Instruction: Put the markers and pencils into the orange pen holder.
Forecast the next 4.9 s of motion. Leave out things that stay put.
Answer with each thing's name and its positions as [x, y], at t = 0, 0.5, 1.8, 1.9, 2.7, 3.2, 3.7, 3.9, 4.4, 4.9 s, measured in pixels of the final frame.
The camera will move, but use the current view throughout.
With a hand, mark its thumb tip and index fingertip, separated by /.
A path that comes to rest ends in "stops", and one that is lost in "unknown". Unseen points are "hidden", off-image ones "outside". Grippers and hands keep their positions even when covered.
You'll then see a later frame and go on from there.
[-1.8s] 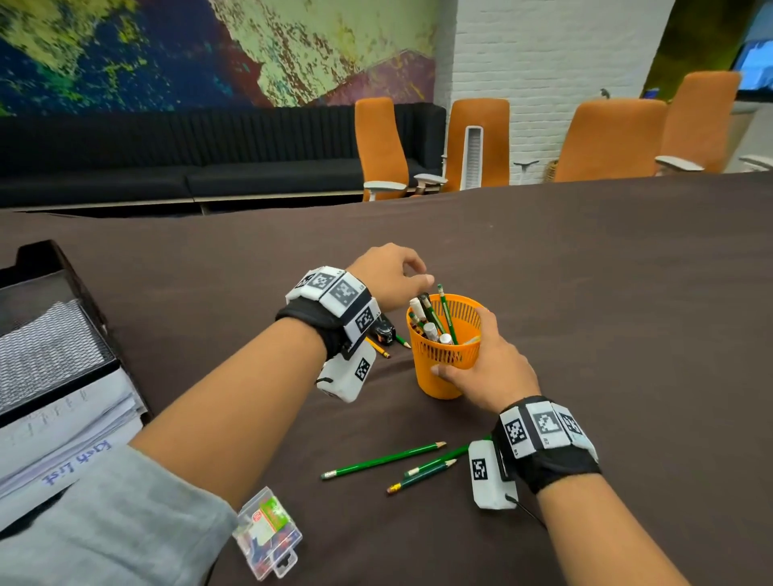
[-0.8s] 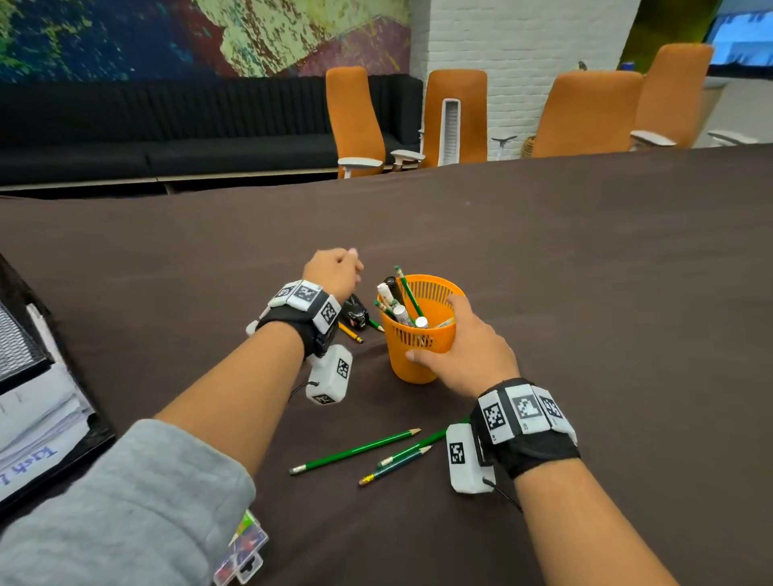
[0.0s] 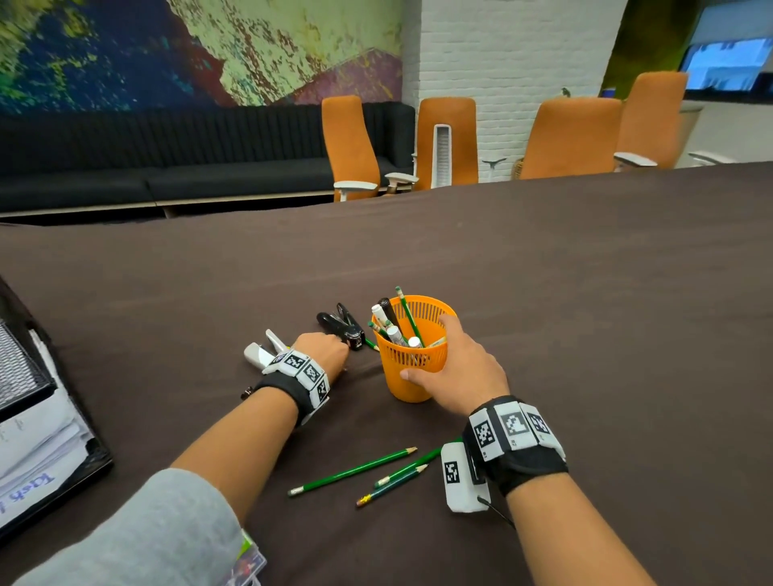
green pencil: [353, 471] [353, 471] [353, 471] [353, 471] [353, 471] [356, 408] [389, 291] [411, 319] [402, 308] [402, 308]
dark green pencil with yellow end: [393, 485] [393, 485] [393, 485] [393, 485] [393, 485] [393, 485] [393, 485] [393, 485] [393, 485] [372, 453]
left hand: [334, 355]/[332, 355] [339, 363]/[348, 356] [390, 263]/[383, 257] [398, 277]/[390, 262] [359, 355]/[344, 364] [341, 421]/[328, 419] [359, 276]/[359, 275] [390, 288]/[392, 279] [397, 371]/[380, 372] [356, 472]/[358, 454]

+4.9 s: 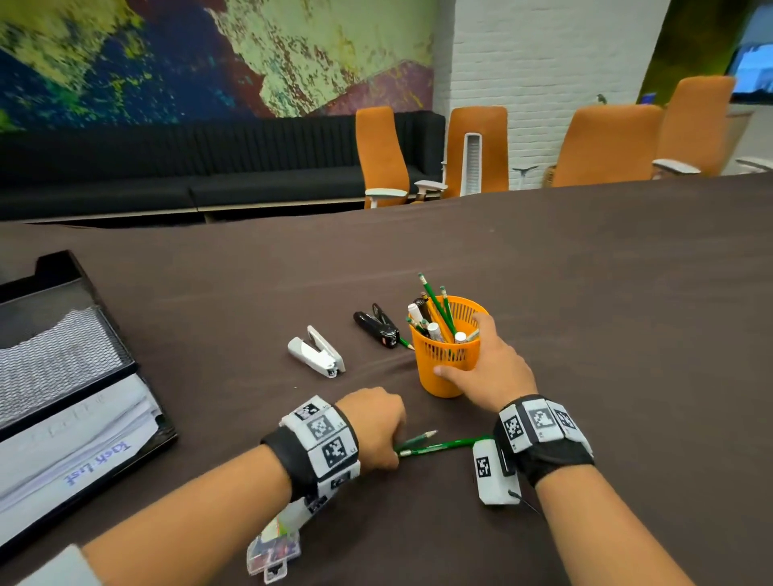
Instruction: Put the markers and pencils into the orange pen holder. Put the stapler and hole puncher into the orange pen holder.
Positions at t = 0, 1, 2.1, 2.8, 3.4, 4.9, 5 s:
green pencil: [451, 445] [451, 445] [429, 285] hidden hidden hidden hidden
green pencil: [405, 343] [405, 343] [405, 343] [405, 343] hidden [458, 254] [438, 292]
left hand: [394, 458]/[394, 443] [418, 395]/[401, 391] [403, 248]/[405, 255] [359, 319]/[358, 309] [313, 344]/[314, 336] [423, 357]/[411, 336] [414, 356]/[403, 338]
right hand: [437, 367]/[473, 316] [436, 367]/[474, 316] [437, 367]/[473, 314] [426, 335]/[468, 273] [370, 347]/[386, 321] [454, 286]/[455, 291] [453, 312]/[449, 313]

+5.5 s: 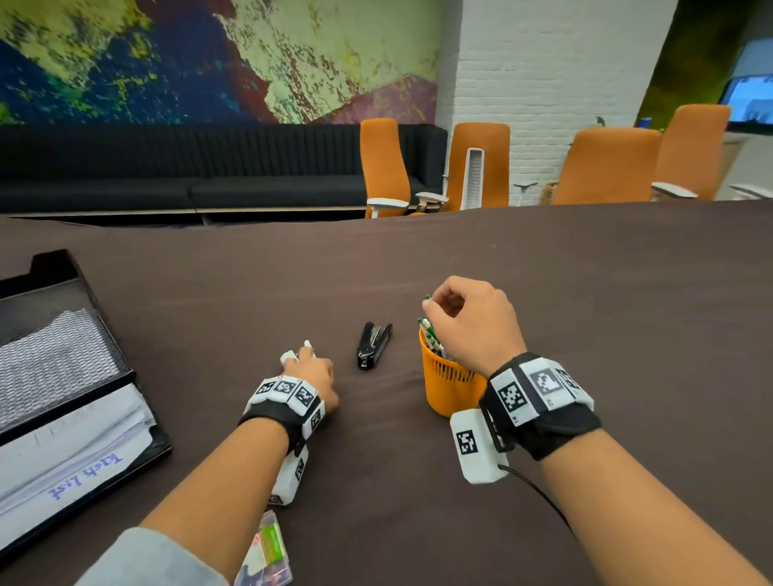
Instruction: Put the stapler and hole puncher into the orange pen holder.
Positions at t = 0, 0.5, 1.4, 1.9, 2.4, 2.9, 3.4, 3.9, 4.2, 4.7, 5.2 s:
orange pen holder: [451, 375] [451, 375] [463, 370] [479, 372] [484, 374] [404, 385] [397, 384] [374, 386] [336, 389] [328, 389] [377, 402]
white stapler: [296, 355] [305, 327] [466, 307] [469, 309] [476, 322] [393, 331] [380, 327] [308, 355] stops
black stapler: [373, 346] [373, 346] [373, 346] [373, 346] [373, 346] hidden hidden hidden hidden [394, 342] [419, 302]
left hand: [330, 394]/[327, 380] [309, 331]/[299, 335] [476, 382]/[425, 325] [502, 370]/[454, 312] [498, 377]/[457, 346] [408, 383]/[378, 340] [415, 377]/[376, 322] [380, 392]/[360, 346] [336, 402]/[318, 362] [330, 399]/[310, 359] [380, 417]/[363, 372]
right hand: [427, 299]/[433, 310] [417, 289]/[422, 300] [456, 334]/[463, 306] [491, 310]/[452, 301] [507, 326]/[459, 305] [395, 347]/[377, 301] [375, 327]/[376, 298] [360, 312]/[355, 302] [362, 353]/[361, 338] [401, 356]/[411, 344] [413, 308]/[394, 292]

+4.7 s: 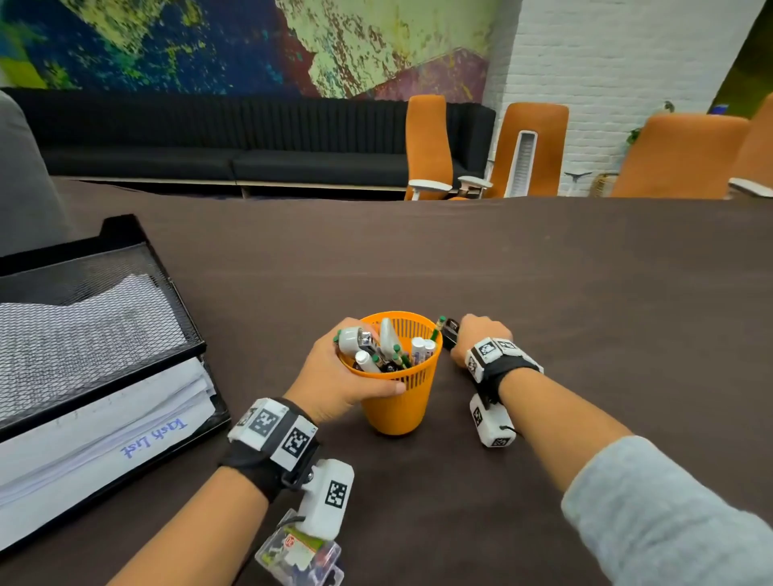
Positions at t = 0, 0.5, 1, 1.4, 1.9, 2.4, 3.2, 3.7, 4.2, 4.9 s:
orange pen holder: [397, 378] [445, 396] [447, 397] [449, 401] [436, 400] stops
white stapler: [370, 341] [370, 341] [370, 341] [413, 341] [438, 360] [419, 353] [408, 351] stops
black stapler: [451, 332] [502, 296] [465, 328] [464, 319] [468, 334] [453, 342] [445, 354] stops
small clear plastic box: [298, 553] [298, 553] [298, 553] [298, 553] [298, 553] [298, 553] [298, 553] [342, 504] [452, 348] [454, 375]
left hand: [400, 389]/[376, 344] [447, 412]/[429, 363] [458, 413]/[416, 312] [452, 332]/[416, 337] [446, 339]/[415, 337] [420, 332]/[427, 323] [353, 380]/[367, 340] [341, 400]/[348, 358] [446, 404]/[384, 304] [456, 412]/[402, 321]
right hand: [457, 347]/[468, 336] [491, 301]/[472, 282] [440, 312]/[431, 291] [441, 302]/[442, 280] [445, 309]/[450, 293] [443, 317]/[442, 320] [304, 476]/[329, 486] [332, 532]/[348, 465] [455, 353]/[446, 337] [463, 309]/[454, 309]

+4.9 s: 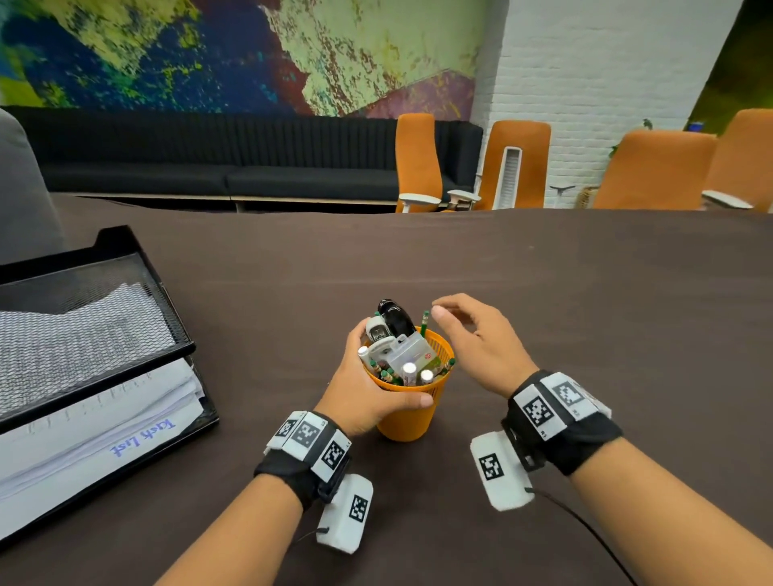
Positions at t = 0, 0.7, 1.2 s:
orange pen holder: [408, 393] [418, 404] [258, 346]
left hand: [430, 405]/[382, 322] [431, 443]/[396, 375] [281, 349]/[250, 293]
right hand: [436, 309]/[429, 309] [441, 434]/[431, 388] [266, 361]/[302, 280]

